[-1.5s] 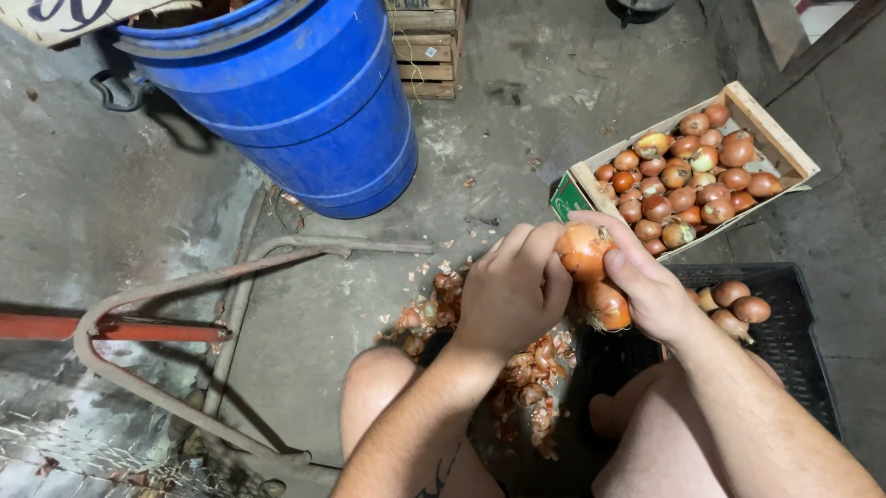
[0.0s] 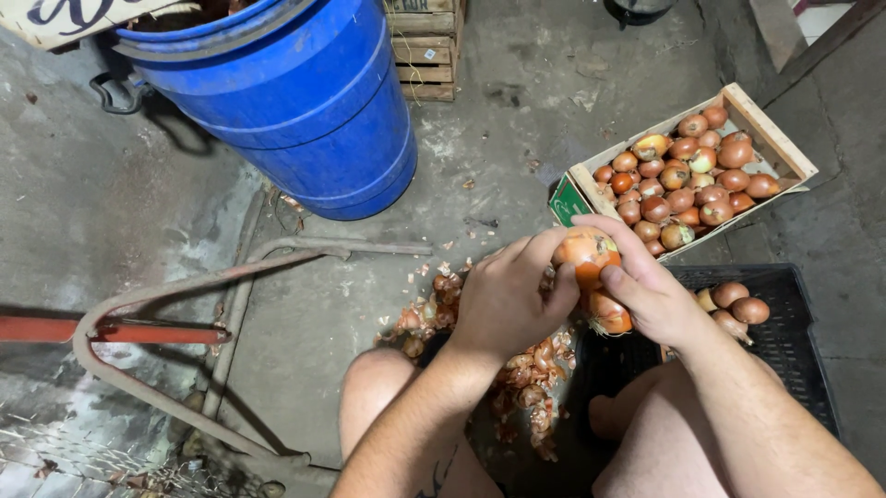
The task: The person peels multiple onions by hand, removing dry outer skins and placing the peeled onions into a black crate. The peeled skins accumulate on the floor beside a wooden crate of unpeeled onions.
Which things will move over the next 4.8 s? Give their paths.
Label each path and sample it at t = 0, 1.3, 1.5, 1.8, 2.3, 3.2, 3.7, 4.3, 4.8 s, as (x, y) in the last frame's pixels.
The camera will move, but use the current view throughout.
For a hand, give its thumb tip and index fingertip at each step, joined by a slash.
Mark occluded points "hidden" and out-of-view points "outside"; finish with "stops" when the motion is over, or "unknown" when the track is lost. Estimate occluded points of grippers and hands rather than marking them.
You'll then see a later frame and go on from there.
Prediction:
orange onion with root tuft: (608, 310) (608, 312) (610, 313) (612, 310) (616, 309) (620, 295) (619, 293) (613, 285) (616, 283)
left hand: (572, 265)/(570, 233) (573, 263)/(575, 223) (568, 255)/(577, 224) (578, 273)/(575, 236) (573, 280)/(577, 244) (568, 266)/(558, 272) (544, 242)/(540, 247) (566, 279)/(578, 225) (569, 264)/(561, 256)
right hand: (612, 264)/(578, 212) (637, 251)/(585, 245) (627, 255)/(594, 230) (596, 285)/(585, 224) (581, 287)/(565, 230) (582, 282)/(576, 224) (579, 294)/(574, 229) (571, 300)/(575, 231) (569, 297)/(575, 229)

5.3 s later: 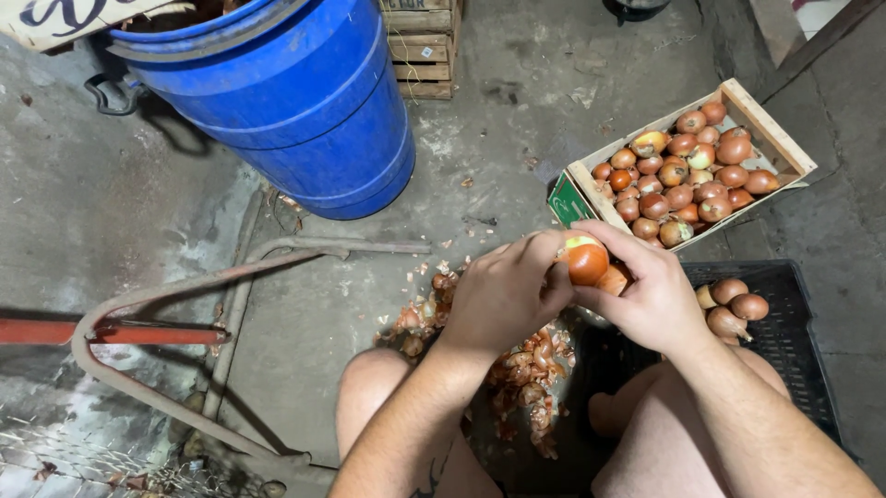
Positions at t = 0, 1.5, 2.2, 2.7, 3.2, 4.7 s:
orange onion with root tuft: (612, 279) (626, 283) (623, 283) (618, 282) (622, 280) (613, 317)
left hand: (563, 263)/(558, 248) (574, 264)/(575, 218) (577, 268)/(586, 260) (575, 265)/(583, 261) (575, 266)/(577, 257) (585, 269)/(588, 220)
right hand: (565, 292)/(571, 227) (597, 293)/(627, 225) (593, 292)/(600, 225) (589, 289)/(598, 224) (586, 288)/(601, 223) (630, 255)/(592, 236)

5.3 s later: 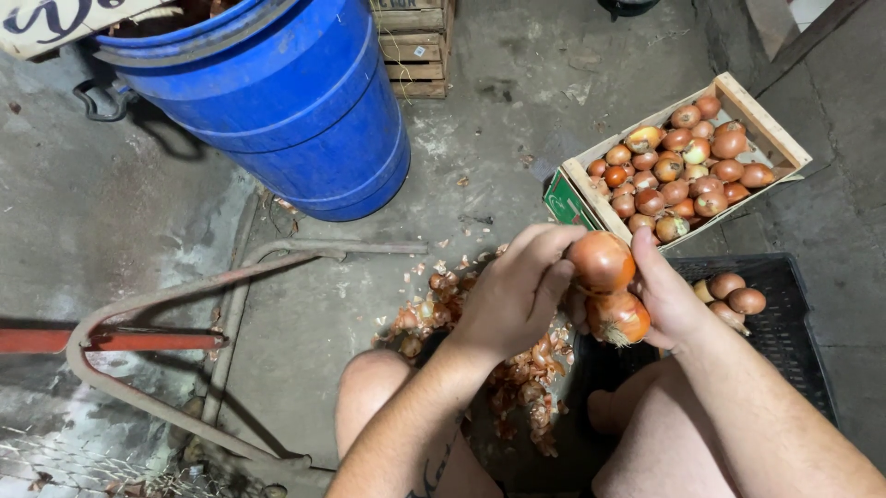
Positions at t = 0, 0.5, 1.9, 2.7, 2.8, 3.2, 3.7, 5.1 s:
large brown onion with pale patch: (601, 261) (614, 255) (553, 282) hidden hidden hidden hidden (542, 280)
orange onion with root tuft: (617, 317) (628, 314) (590, 252) (589, 263) (592, 264) (590, 257) (593, 257) (597, 260)
left hand: (569, 261)/(586, 222) (583, 267)/(588, 261) (596, 286)/(589, 222) (575, 272)/(580, 240) (570, 269)/(581, 240) (561, 261)/(565, 247) (552, 257)/(550, 259) (566, 263)/(560, 250)
right hand: (643, 217)/(571, 270) (663, 230)/(582, 276) (619, 238)/(581, 226) (579, 302)/(591, 231) (576, 303)/(590, 232) (569, 297)/(594, 227) (575, 294)/(596, 224) (580, 301)/(595, 232)

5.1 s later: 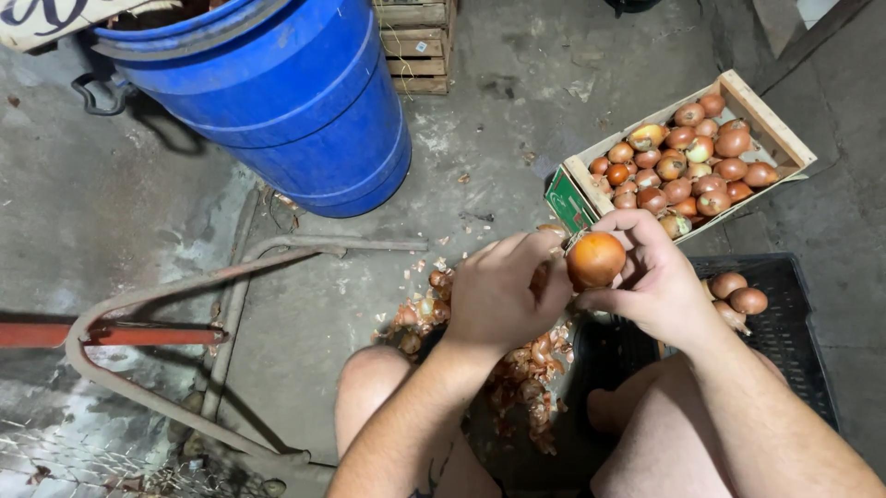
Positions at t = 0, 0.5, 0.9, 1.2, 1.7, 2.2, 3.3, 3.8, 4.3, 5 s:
orange onion with root tuft: (597, 259) (592, 255) (587, 256) (593, 264) (614, 245) (577, 260) hidden hidden hidden hidden
left hand: (565, 261)/(559, 248) (571, 261)/(559, 260) (558, 252)/(554, 251) (562, 251)/(556, 262) (551, 251)/(533, 209) (588, 279)/(582, 230) (558, 263)/(556, 224) (375, 265)/(378, 260) (441, 249)/(431, 239) (549, 290)/(549, 264)
right hand: (579, 300)/(595, 230) (580, 296)/(596, 228) (579, 297)/(588, 229) (595, 293)/(581, 231) (636, 235)/(592, 246) (622, 230)/(565, 235) outside (745, 436)/(746, 428) (703, 402)/(713, 387) (811, 384)/(752, 356)

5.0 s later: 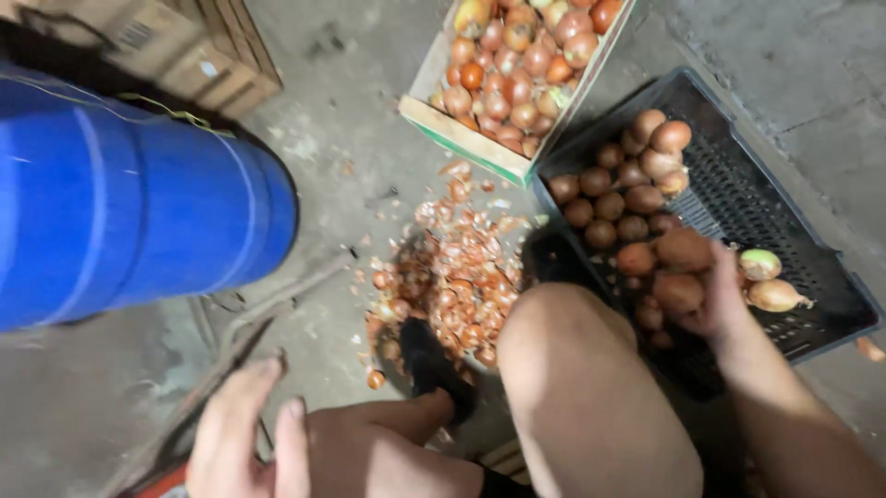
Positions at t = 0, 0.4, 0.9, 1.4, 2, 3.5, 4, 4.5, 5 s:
round copper onion: (684, 250) (427, 192) (360, 234) (342, 288) (304, 310) (299, 331) (306, 346) (313, 316) (307, 299)
copper onion with dry stem: (678, 292) (472, 268) (413, 286) (423, 296) (357, 315) (358, 334) (357, 320) (372, 329) (400, 304)
small reddish onion: (635, 259) (360, 278) (293, 316) (305, 353) (322, 373) (308, 394) (311, 413) (337, 384) (325, 358)
left hand: (296, 396)/(287, 364) (371, 368)/(292, 292) (261, 294)/(278, 290) (343, 341)/(294, 275) (283, 330)/(302, 301) (273, 342)/(303, 310) (310, 378)/(316, 324) (325, 344)/(299, 272) (285, 311)/(305, 265)
right hand: (716, 246)/(666, 225) (468, 149)/(393, 213) (356, 229)/(349, 202) (377, 235)/(376, 253) (328, 328)/(286, 268) (332, 328)/(307, 295) (324, 308)/(319, 304) (336, 300)/(314, 280) (364, 277)/(353, 254)

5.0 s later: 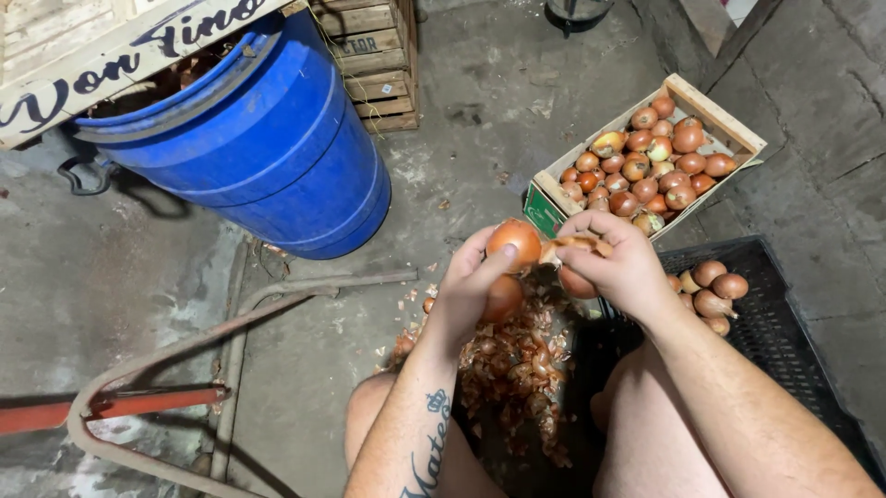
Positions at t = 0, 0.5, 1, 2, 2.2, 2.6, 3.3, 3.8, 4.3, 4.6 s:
round copper onion: (514, 245) (511, 245) (526, 261) (537, 257) (540, 256) (536, 262) (551, 246) (540, 256) (545, 251) (560, 238)
small reddish onion: (500, 297) (486, 297) (503, 313) (496, 282) (494, 276) hidden hidden hidden hidden hidden
left hand: (510, 242)/(512, 224) (495, 242)/(506, 228) (527, 254)/(534, 232) (527, 260)/(527, 260) (530, 259)/(522, 263) (520, 268)/(520, 266) (514, 284)/(515, 250) (522, 271)/(527, 257) (518, 270)/(519, 270) (511, 272)/(513, 270)
right hand: (559, 249)/(559, 230) (537, 291)/(540, 206) (526, 294)/(520, 229) (532, 288)/(530, 230) (536, 288)/(534, 230) (540, 302)/(530, 232) (547, 278)/(544, 216) (539, 291)/(536, 229) (537, 281)/(542, 219) (548, 265)/(557, 206)

